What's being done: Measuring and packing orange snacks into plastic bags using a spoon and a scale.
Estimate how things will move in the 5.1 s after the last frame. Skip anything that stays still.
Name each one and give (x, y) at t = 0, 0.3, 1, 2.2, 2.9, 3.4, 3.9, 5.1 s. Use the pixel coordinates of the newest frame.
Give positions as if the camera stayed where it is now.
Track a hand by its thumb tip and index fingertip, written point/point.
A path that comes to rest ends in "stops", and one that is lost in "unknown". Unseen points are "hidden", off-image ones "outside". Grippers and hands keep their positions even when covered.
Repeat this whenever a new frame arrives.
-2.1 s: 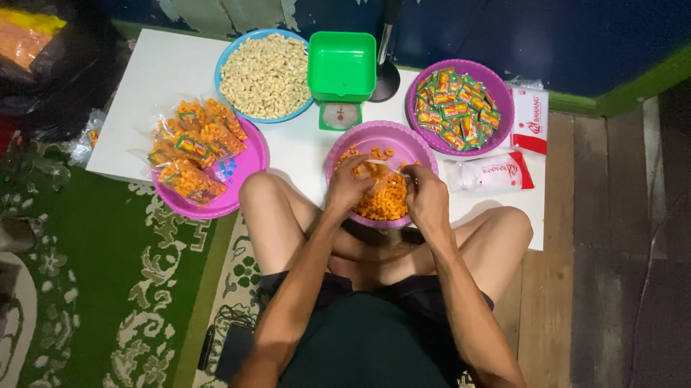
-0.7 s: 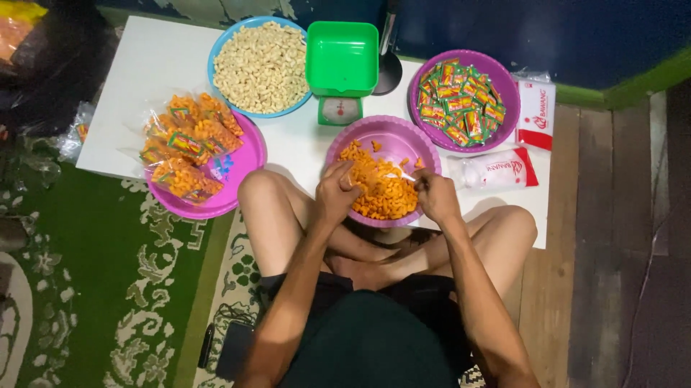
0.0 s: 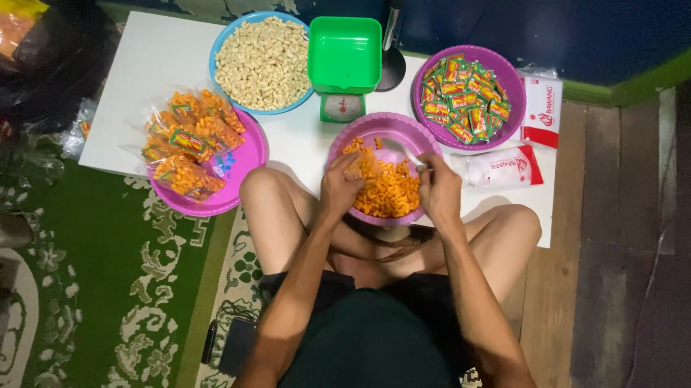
white plastic spoon: (407, 154) (399, 141) (390, 164) (402, 185) (410, 162) (388, 163) (388, 163) (386, 146)
clear plastic bag of orange snacks: (367, 167) (358, 176) (361, 180) (355, 173) (372, 169) (368, 165) (371, 173) (375, 169)
left hand: (361, 182)/(358, 153) (355, 198)/(353, 167) (356, 199)/(350, 170) (346, 178)/(342, 154) (352, 166)/(358, 152) (363, 169)/(360, 148) (358, 169)/(367, 155) (361, 162)/(361, 160)
right hand: (422, 170)/(418, 161) (403, 149)/(411, 140) (414, 174)/(407, 166) (406, 192)/(406, 186) (429, 176)/(422, 170) (403, 175)/(396, 168) (404, 181)/(396, 171) (390, 167)/(392, 172)

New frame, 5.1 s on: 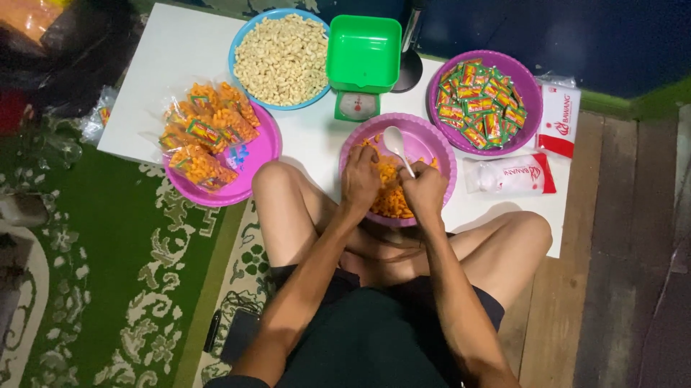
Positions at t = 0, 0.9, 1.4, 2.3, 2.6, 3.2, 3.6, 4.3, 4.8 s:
white plastic spoon: (399, 150) (417, 163) (413, 164) (443, 161) (446, 164) (411, 181) (419, 178) (414, 169) (429, 174)
clear plastic bag of orange snacks: (387, 172) (398, 181) (398, 181) (388, 174) (380, 173) (377, 179) (383, 178) (392, 167) (379, 175)
left hand: (373, 164)/(374, 162) (391, 172)/(392, 176) (392, 174)/(399, 164) (373, 174)/(381, 164) (367, 177)/(369, 156) (365, 189)/(364, 160) (372, 191)/(370, 163) (391, 171)/(387, 145) (367, 184)/(371, 154)
right hand: (403, 171)/(403, 177) (417, 179)/(419, 190) (417, 181)/(422, 187) (449, 181)/(446, 179) (453, 178)/(455, 174) (416, 188)/(416, 185) (436, 186)/(431, 181) (429, 171)/(424, 162) (429, 180)/(436, 173)

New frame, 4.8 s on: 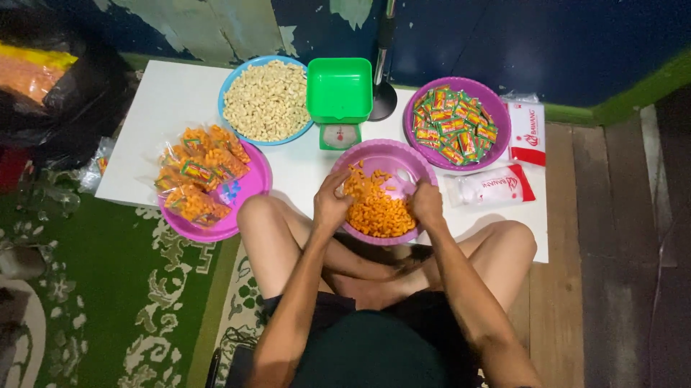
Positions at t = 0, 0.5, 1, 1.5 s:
white plastic spoon: (409, 189) (379, 195) (392, 187) (399, 175)
left hand: (349, 200)/(350, 173) (338, 206)/(337, 177) (348, 201)/(344, 174) (354, 197)/(348, 172)
right hand: (410, 194)/(416, 187) (391, 202)/(387, 199) (408, 197)/(401, 190) (411, 189)/(406, 180)

